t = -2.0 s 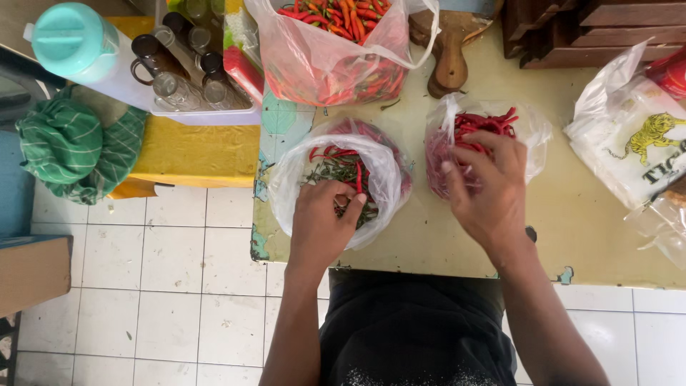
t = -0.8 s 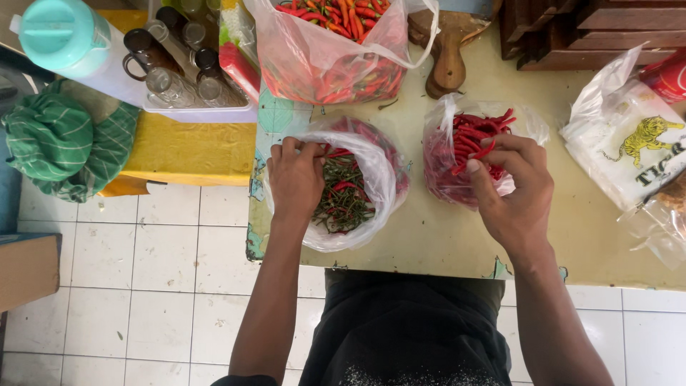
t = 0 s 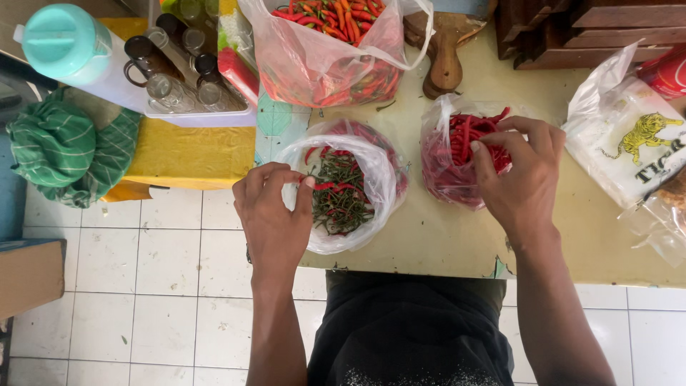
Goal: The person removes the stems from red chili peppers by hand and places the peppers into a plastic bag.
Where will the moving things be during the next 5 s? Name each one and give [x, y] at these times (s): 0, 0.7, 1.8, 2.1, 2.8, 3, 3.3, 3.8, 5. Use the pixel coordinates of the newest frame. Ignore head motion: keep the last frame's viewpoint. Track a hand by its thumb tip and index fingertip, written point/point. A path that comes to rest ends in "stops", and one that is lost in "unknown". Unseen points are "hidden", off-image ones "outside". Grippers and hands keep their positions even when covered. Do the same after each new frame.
red chili pepper: [330, 187] [384, 183] [395, 191] [392, 192] [382, 203] [391, 202] [409, 197] [443, 167] hidden
red chili pepper: [345, 188] [345, 188] [345, 188] [345, 188] [345, 188] [345, 188] [347, 187] [343, 186] [404, 200]
left hand: [311, 182]/[301, 179] [374, 204]/[364, 197] [372, 192]/[368, 185] [369, 193]/[370, 189] [327, 188]/[329, 187] [324, 194]/[312, 198] [340, 195]/[338, 189] [340, 195]/[330, 188] [403, 215]/[392, 210]
right hand: [478, 146]/[485, 145] [390, 184]/[370, 189] [410, 199]/[409, 185] [407, 199]/[406, 185] [387, 214]/[390, 202] [395, 215]/[398, 202] [412, 209]/[413, 196] [453, 182]/[456, 172] [400, 210]/[400, 197]

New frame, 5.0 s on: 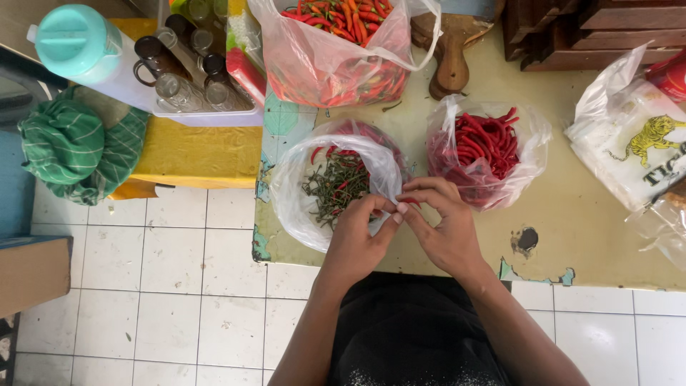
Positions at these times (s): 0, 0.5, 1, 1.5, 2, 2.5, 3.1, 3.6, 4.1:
red chili pepper: [406, 200] [468, 164] hidden hidden hidden hidden hidden hidden hidden
red chili pepper: [347, 152] [347, 152] [341, 152] [370, 185] [392, 188] [396, 197] [397, 214] [402, 220] [448, 178]
left hand: [404, 215]/[393, 210] [336, 172]/[329, 166] [334, 160]/[331, 157] [367, 199]/[362, 194] [382, 207]/[375, 197] [379, 200]/[377, 193] [385, 218]/[384, 215] [359, 210]/[362, 209] [339, 193]/[337, 186]
right hand: [402, 210]/[402, 197] [464, 166]/[472, 158] [498, 128]/[503, 115] [404, 198]/[406, 184] [403, 196]/[399, 196] [402, 207]/[398, 202] [404, 219]/[394, 217] [405, 221]/[396, 223] [453, 187]/[446, 180]

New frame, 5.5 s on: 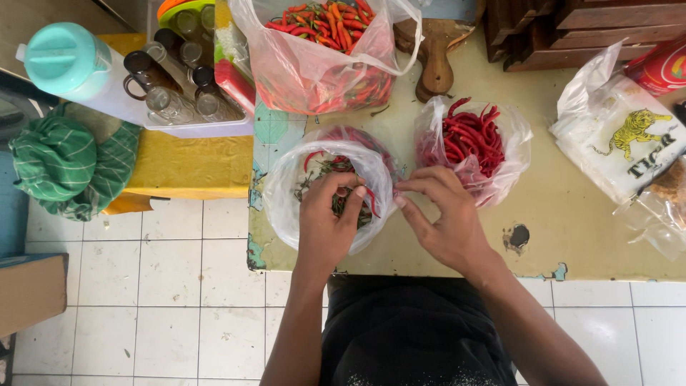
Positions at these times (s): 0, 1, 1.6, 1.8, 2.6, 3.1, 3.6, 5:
red chili pepper: [371, 200] [382, 207] [409, 208] [421, 207] [480, 129] hidden hidden hidden
red chili pepper: hidden hidden hidden hidden [368, 186] [393, 205] [396, 218] [492, 130]
left hand: [363, 189]/[358, 181] [365, 202]/[369, 206] [320, 173]/[321, 162] [320, 171]/[321, 166] [340, 206]/[338, 200] [374, 209]/[371, 202] [371, 212]/[378, 211] [347, 189]/[344, 187]
right hand: [400, 201]/[401, 185] [391, 209]/[386, 213] [413, 209]/[404, 207] [426, 209]/[418, 207] [471, 149]/[472, 131] [403, 213]/[400, 196] [395, 220]/[390, 211] [489, 143]/[498, 130]

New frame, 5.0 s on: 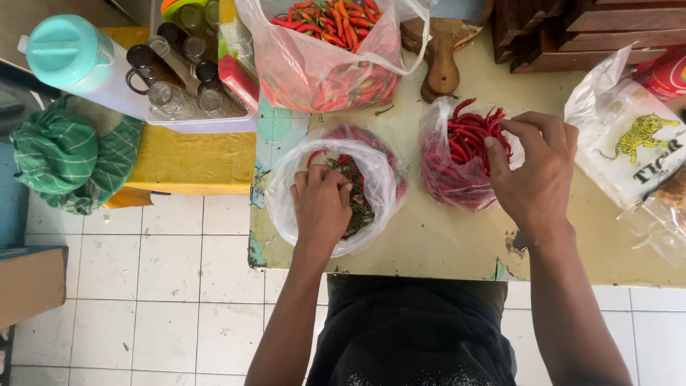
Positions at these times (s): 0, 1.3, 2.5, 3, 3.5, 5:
red chili pepper: hidden [376, 191] [401, 223] [466, 157] hidden hidden
red chili pepper: [314, 155] [314, 155] [314, 155] [311, 156] [316, 163] [384, 209]
left hand: [349, 188]/[346, 185] [366, 214]/[362, 208] [344, 207]/[348, 199] [312, 165]/[304, 161] [305, 178]/[299, 178] [386, 211]/[375, 197]
right hand: [493, 143]/[502, 130] [380, 202]/[380, 181] [401, 214]/[396, 209] [464, 162]/[469, 151] [478, 138]/[483, 130] [392, 217]/[393, 209]

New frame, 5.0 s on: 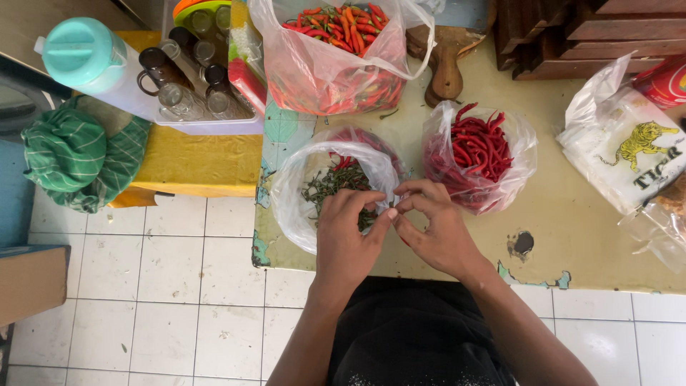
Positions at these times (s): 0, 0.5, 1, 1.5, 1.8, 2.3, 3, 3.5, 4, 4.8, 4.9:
clear plastic bag of dark red chilies: [479, 155] [479, 155] [479, 155] [479, 155] [479, 155] [479, 155] [479, 155] [490, 162] [495, 150] [482, 123] [473, 123]
red chili pepper: [391, 210] [387, 216] [405, 207] [463, 170] hidden hidden hidden hidden hidden hidden hidden
red chili pepper: hidden hidden [338, 162] [337, 162] [345, 173] [381, 180] [472, 176] hidden hidden hidden hidden
left hand: [392, 213]/[381, 199] [375, 206]/[371, 203] [337, 180]/[326, 176] [335, 173]/[327, 175] [340, 183]/[333, 185] [380, 195]/[371, 189] [418, 196]/[413, 185] [456, 120]/[448, 118] [460, 86]/[465, 97] [447, 78]/[440, 85] [440, 83]/[435, 89]
right hand: [398, 220]/[398, 212] [392, 227]/[394, 217] [409, 221]/[411, 210] [465, 177]/[469, 169] [478, 152]/[484, 150] [424, 206]/[423, 195] [469, 188]/[466, 181] [509, 148]/[521, 132] [557, 127]/[548, 137] [540, 84]/[539, 90] [523, 96]/[527, 101]

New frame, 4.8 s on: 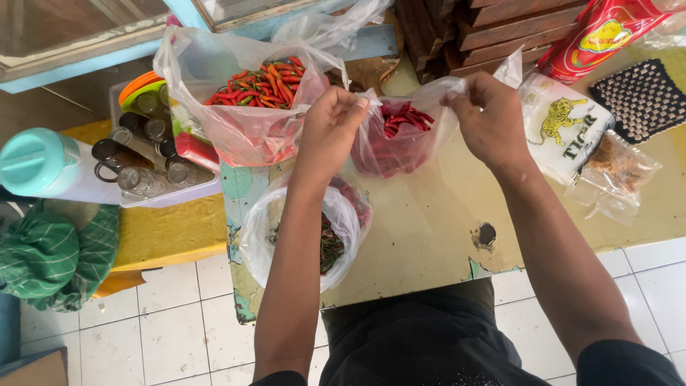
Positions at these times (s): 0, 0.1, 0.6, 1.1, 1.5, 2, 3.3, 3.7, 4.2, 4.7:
white plastic bag of stems and chilies: [303, 228] [303, 228] [303, 228] [303, 228] [303, 228] [297, 225] [312, 221] [324, 235] [307, 242] [311, 231]
left hand: [364, 101]/[362, 108] [361, 105]/[360, 111] [340, 146]/[335, 145] [329, 153]/[333, 156] [317, 185]/[309, 183] [277, 199]/[273, 180] [334, 198]/[334, 178] [321, 217]/[319, 209] [306, 222]/[298, 223] [260, 222]/[252, 210]
right hand: [444, 89]/[447, 93] [435, 101]/[442, 104] [449, 128]/[473, 103] [415, 184]/[429, 157] [401, 197]/[406, 177] [316, 200]/[307, 168] [348, 201]/[357, 167] [371, 177]/[368, 169] [341, 211]/[338, 192] [348, 198]/[340, 180]

